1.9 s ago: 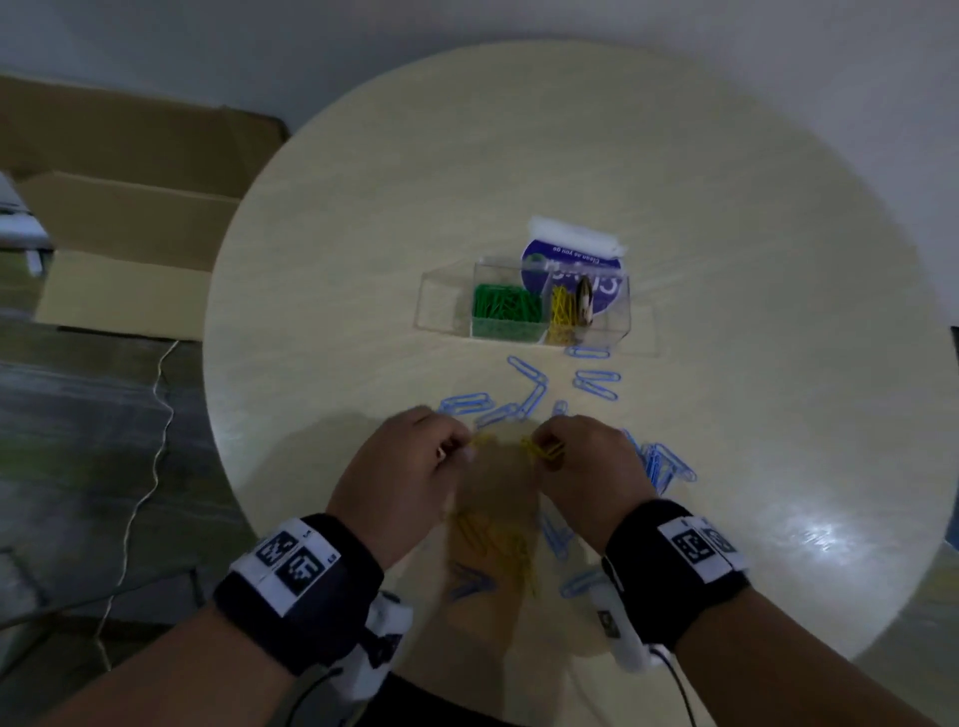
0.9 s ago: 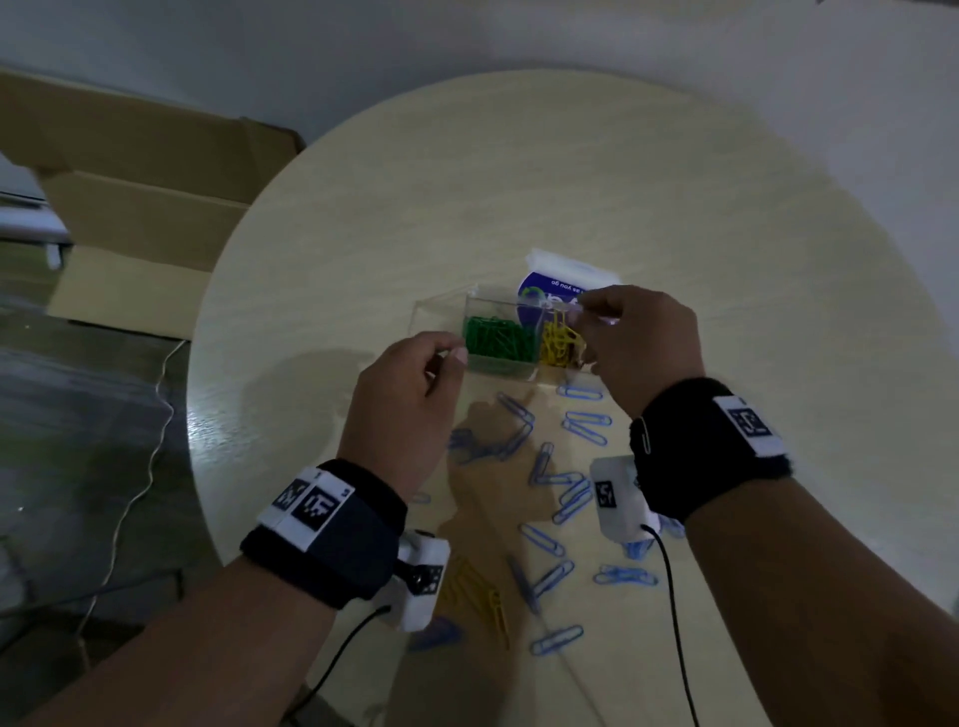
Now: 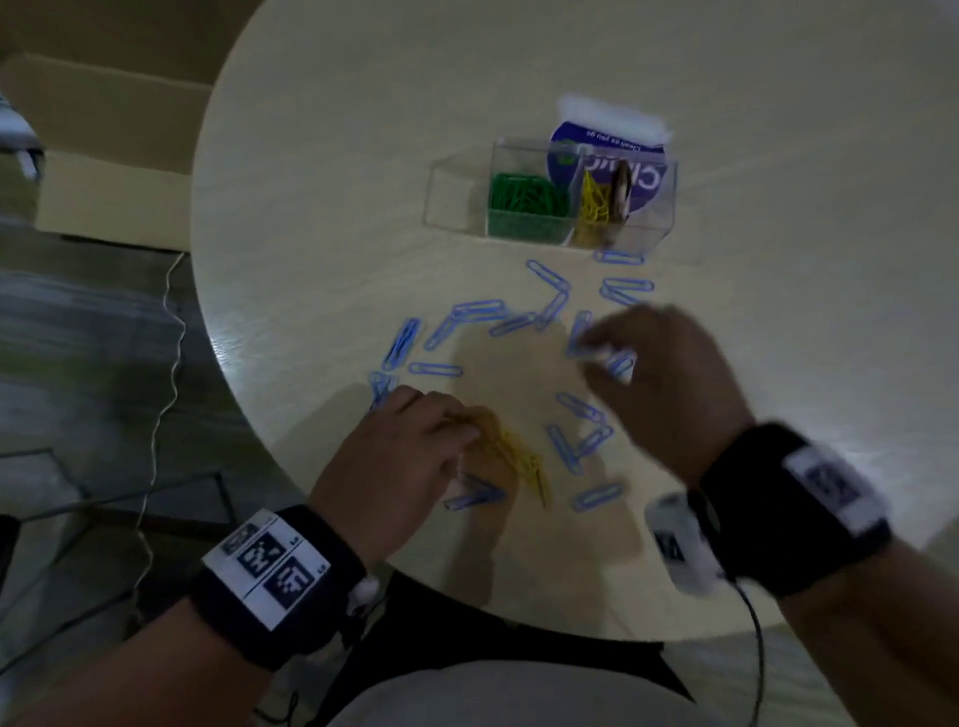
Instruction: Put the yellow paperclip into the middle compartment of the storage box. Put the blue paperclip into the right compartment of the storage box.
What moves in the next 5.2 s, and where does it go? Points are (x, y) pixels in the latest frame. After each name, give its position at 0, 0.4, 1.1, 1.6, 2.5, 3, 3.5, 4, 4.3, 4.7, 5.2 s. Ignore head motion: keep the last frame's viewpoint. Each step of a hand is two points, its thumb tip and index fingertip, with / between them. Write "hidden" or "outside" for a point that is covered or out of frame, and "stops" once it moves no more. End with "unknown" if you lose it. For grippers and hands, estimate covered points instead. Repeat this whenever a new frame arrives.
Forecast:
yellow paperclip: (482, 421) (472, 416) (465, 419) (485, 351) hidden hidden hidden hidden hidden hidden hidden
bunch of yellow paperclips: (520, 457) (520, 457) (517, 443) (588, 372) (617, 175) (608, 187) stops
bunch of blue paperclips: hidden hidden hidden hidden hidden hidden hidden (454, 379) (497, 311) (457, 339) (481, 358)
bunch of blue paperclips: (684, 384) (684, 384) (684, 384) (684, 384) (684, 384) (684, 384) (684, 384) (615, 363) (613, 347) (612, 349) (621, 366)
left hand: (456, 454)/(477, 435) (453, 424)/(455, 424) (441, 440)/(437, 439) (474, 367)/(482, 358) (523, 151)/(513, 133) (426, 415)/(409, 412) (491, 404)/(483, 396) (453, 408)/(460, 371) (491, 323)/(496, 309) (439, 366)/(449, 349) (486, 383)/(476, 357)
right hand: (595, 362)/(583, 349) (626, 384)/(614, 379) (533, 464)/(534, 457) (594, 395)/(590, 389) (638, 147)/(635, 142) (648, 234)/(636, 224) (583, 409)/(571, 397) (626, 391)/(617, 355) (638, 312)/(641, 292) (605, 380)/(612, 334) (625, 384)/(619, 363)

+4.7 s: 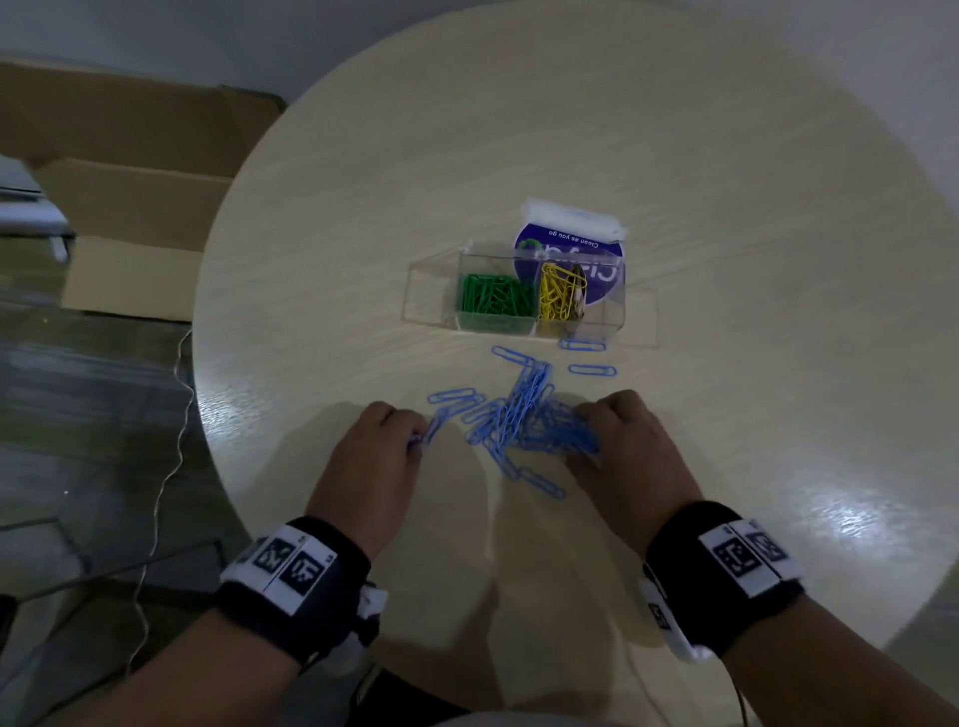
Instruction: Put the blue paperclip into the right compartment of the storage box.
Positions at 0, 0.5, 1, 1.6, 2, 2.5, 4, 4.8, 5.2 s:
bunch of blue paperclips: (432, 427) (454, 445) (478, 418) (600, 294) (597, 303) (597, 303) hidden hidden hidden
bunch of blue paperclips: (575, 435) (584, 452) (603, 422) (683, 301) (631, 264) (597, 302) hidden hidden hidden
small bunch of blue paperclips: hidden hidden hidden hidden hidden hidden (459, 446) (603, 235) (604, 297)
small bunch of blue paperclips: hidden hidden hidden hidden hidden hidden (536, 476) (684, 358) (695, 327)
left hand: (414, 454)/(423, 437) (458, 470)/(449, 444) (469, 428)/(461, 432) (578, 273)/(588, 266) (555, 301)/(550, 301) (501, 301)/(511, 292) (443, 472)/(432, 472) (606, 246)/(592, 261) (604, 238)/(608, 251)
right hand: (571, 464)/(577, 418) (590, 468)/(584, 447) (622, 443)/(611, 431) (691, 320)/(688, 318) (626, 268)/(625, 268) (623, 303)/(611, 289) (562, 511)/(567, 504) (683, 373)/(680, 368) (690, 342)/(691, 340)

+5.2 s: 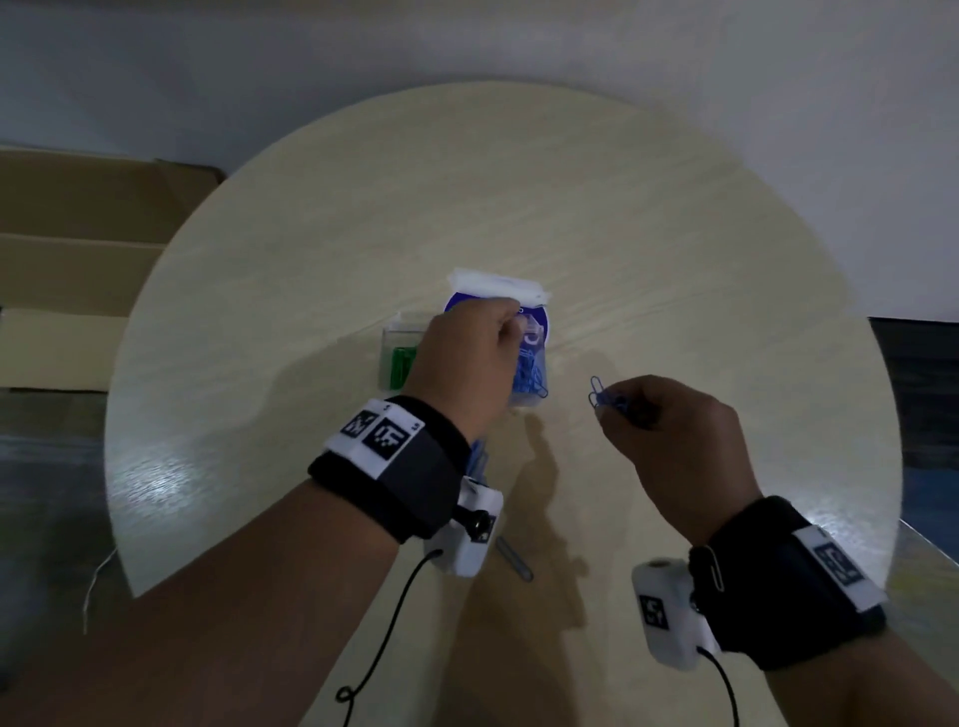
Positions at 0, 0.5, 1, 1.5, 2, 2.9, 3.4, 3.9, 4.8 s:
small bunch of blue paperclips: (605, 397) (524, 366) hidden hidden hidden hidden hidden hidden hidden
blue paperclip: (379, 469) (379, 469) (377, 466) (435, 437) (370, 474) (523, 358) hidden hidden hidden
small bunch of blue paperclips: (464, 467) (464, 467) (464, 467) (464, 467) (475, 450) (581, 415) (527, 360) (521, 369) hidden
small bunch of blue paperclips: hidden hidden hidden hidden hidden hidden (468, 466) (444, 490) (511, 357)
blue paperclip: hidden hidden hidden hidden hidden (532, 553) (532, 553) (532, 553) (565, 483)
left hand: (513, 316)/(521, 326) (390, 399)/(399, 392) (360, 471)/(379, 450) (415, 456)/(432, 437) (366, 481)/(359, 485) (529, 334)/(522, 359) (440, 439)/(454, 436) (426, 488)/(435, 482) (505, 377)/(500, 375)
right hand: (602, 412)/(602, 411) (532, 343)/(542, 329) (528, 371)/(530, 372) (524, 565)/(516, 551) (456, 455)/(494, 461) (579, 411)/(578, 410) (531, 344)/(536, 342) (532, 575)/(537, 529) (574, 508)/(573, 501)

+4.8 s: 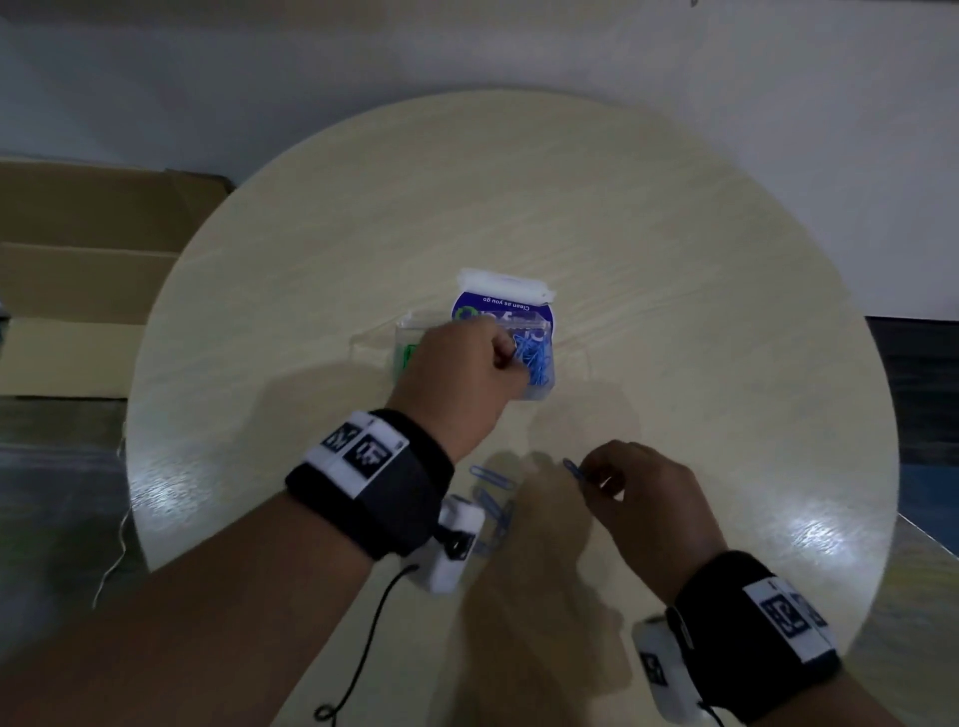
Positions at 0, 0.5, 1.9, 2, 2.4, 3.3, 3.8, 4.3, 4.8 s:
blue paperclip: (575, 471) (565, 367) hidden hidden hidden hidden hidden hidden hidden
blue paperclip: hidden hidden (487, 514) (486, 516) (426, 507) (536, 336) hidden hidden hidden
blue paperclip: hidden (494, 474) (551, 489) (547, 495) (537, 519) hidden hidden hidden hidden
blue paperclip: hidden hidden (502, 525) (502, 525) (502, 525) hidden hidden (533, 552) (522, 545)
left hand: (517, 368)/(512, 366) (485, 363)/(489, 343) (465, 514)/(477, 511) (459, 518)/(471, 515) (414, 517)/(412, 517) (540, 338)/(535, 322) (440, 352)/(434, 347) (348, 409)/(345, 403) (339, 414)/(337, 405)
right hand: (584, 495)/(583, 488) (568, 389)/(574, 375) (564, 514)/(554, 489) (565, 506)/(554, 485) (556, 526)/(547, 521) (539, 522)/(531, 519) (555, 558)/(542, 556) (558, 571)/(553, 567) (536, 547)/(534, 550)

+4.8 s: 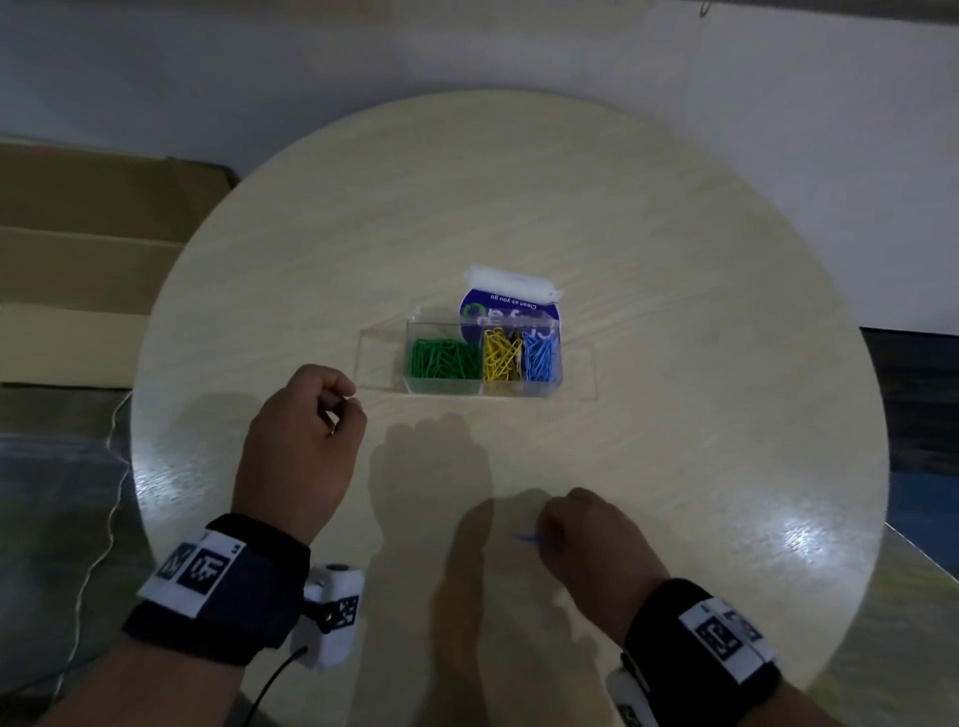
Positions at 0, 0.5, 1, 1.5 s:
blue paperclip: (527, 538) (541, 355) hidden hidden
left hand: (352, 404)/(350, 396) (374, 374)/(371, 363) (388, 311)/(395, 321) (399, 316)/(428, 305)
right hand: (541, 540)/(539, 543) (545, 360)/(557, 338) (555, 346)/(559, 325) (580, 291)/(544, 318)

